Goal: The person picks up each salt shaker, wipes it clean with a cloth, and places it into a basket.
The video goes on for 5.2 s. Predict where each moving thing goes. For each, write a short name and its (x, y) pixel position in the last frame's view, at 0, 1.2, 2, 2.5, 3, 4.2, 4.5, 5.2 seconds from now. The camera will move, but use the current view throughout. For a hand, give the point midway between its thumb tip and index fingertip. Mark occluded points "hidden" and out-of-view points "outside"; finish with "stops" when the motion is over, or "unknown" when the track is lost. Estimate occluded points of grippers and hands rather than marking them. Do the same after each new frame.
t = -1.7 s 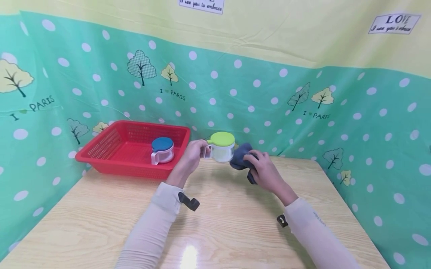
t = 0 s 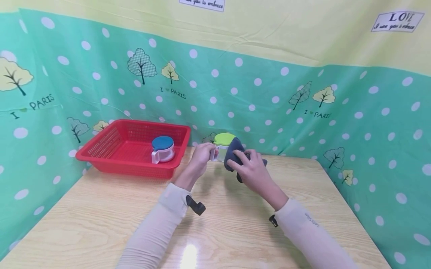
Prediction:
clear salt shaker with green lid: (222, 147) (226, 146) (223, 145) (227, 149) (228, 151) (232, 157) (234, 160) (231, 157)
dark blue-gray cloth: (234, 155) (231, 163) (243, 158) (249, 154) (250, 149) (249, 145) (248, 142) (248, 151)
right hand: (232, 165) (230, 173) (245, 168) (249, 163) (247, 159) (250, 155) (251, 150) (247, 159)

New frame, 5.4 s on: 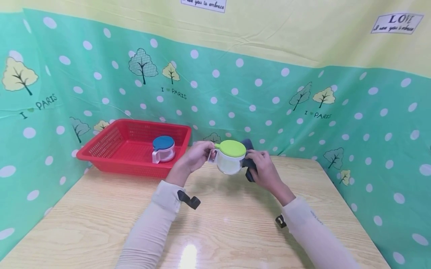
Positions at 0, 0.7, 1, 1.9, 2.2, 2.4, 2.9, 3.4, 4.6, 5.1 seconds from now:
clear salt shaker with green lid: (230, 156) (225, 152) (222, 149) (221, 150) (221, 151) (221, 151) (223, 155) (224, 156) (237, 145) (219, 151)
dark blue-gray cloth: (249, 154) (249, 150) (246, 150) (236, 154) (237, 154) (239, 153) (247, 153) (244, 155) (226, 156) (232, 157)
right hand: (247, 162) (251, 160) (250, 161) (240, 162) (241, 161) (243, 160) (251, 160) (248, 162) (229, 164) (237, 164)

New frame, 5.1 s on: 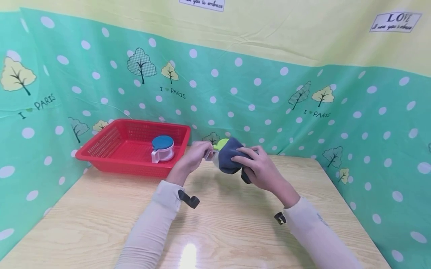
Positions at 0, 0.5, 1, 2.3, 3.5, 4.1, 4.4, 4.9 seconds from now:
clear salt shaker with green lid: (218, 151) (221, 156) (223, 163) (222, 165) (218, 152) (218, 145) (217, 143) (225, 144)
dark blue-gray cloth: (231, 156) (237, 158) (242, 161) (241, 160) (239, 163) (233, 169) (231, 173) (228, 173)
left hand: (209, 151) (206, 152) (208, 156) (207, 157) (198, 146) (197, 142) (195, 139) (203, 142)
right hand: (236, 164) (244, 163) (249, 163) (246, 161) (243, 164) (236, 171) (236, 173) (231, 172)

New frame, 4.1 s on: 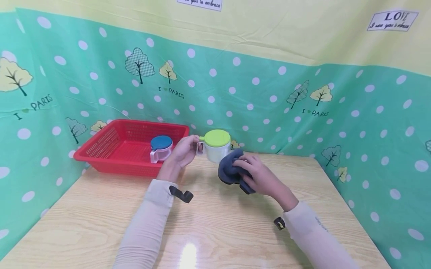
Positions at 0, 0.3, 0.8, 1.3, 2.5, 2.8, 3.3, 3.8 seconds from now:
clear salt shaker with green lid: (217, 145) (215, 143) (223, 143) (220, 143) (218, 140) (216, 141) (207, 139) hidden
dark blue-gray cloth: (232, 169) (230, 173) (227, 172) (232, 168) (234, 163) (239, 161) (247, 161) hidden
left hand: (195, 141) (193, 139) (202, 142) (199, 140) (198, 139) (197, 139) (187, 137) unknown
right hand: (235, 171) (234, 172) (229, 171) (236, 168) (239, 162) (244, 161) (252, 160) unknown

